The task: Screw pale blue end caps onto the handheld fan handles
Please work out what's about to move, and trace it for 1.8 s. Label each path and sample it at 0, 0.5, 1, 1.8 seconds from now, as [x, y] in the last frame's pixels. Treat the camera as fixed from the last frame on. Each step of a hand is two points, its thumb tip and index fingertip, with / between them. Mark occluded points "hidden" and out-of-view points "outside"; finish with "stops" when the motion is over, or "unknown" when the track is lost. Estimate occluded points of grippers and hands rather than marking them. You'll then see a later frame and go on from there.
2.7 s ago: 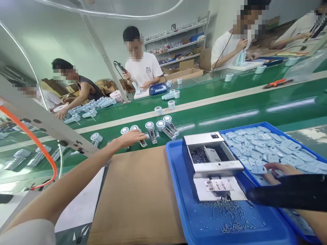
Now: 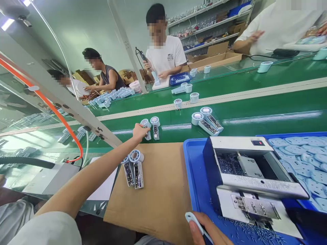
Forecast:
pair of pale blue handheld fans: [151, 129] [155, 128] [166, 174] [182, 205]
left hand: [148, 126]/[144, 126] [165, 132]/[164, 128] [173, 196]/[171, 160] [191, 221]/[176, 192]

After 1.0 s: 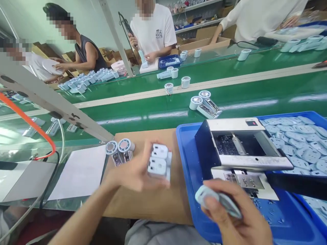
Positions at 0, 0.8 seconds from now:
pair of pale blue handheld fans: [159, 162] [176, 189]
left hand: [168, 183]/[166, 147] [186, 204]/[174, 180]

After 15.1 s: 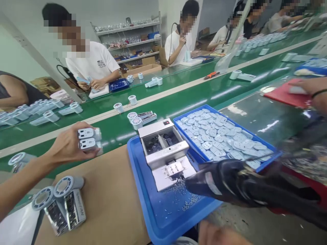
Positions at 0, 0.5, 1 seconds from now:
pair of pale blue handheld fans: [89, 139] [118, 213] [125, 219]
pale blue end caps: hidden [135, 202] [121, 202]
left hand: [101, 144]/[92, 128] [126, 231]/[123, 194] [141, 231]/[107, 208]

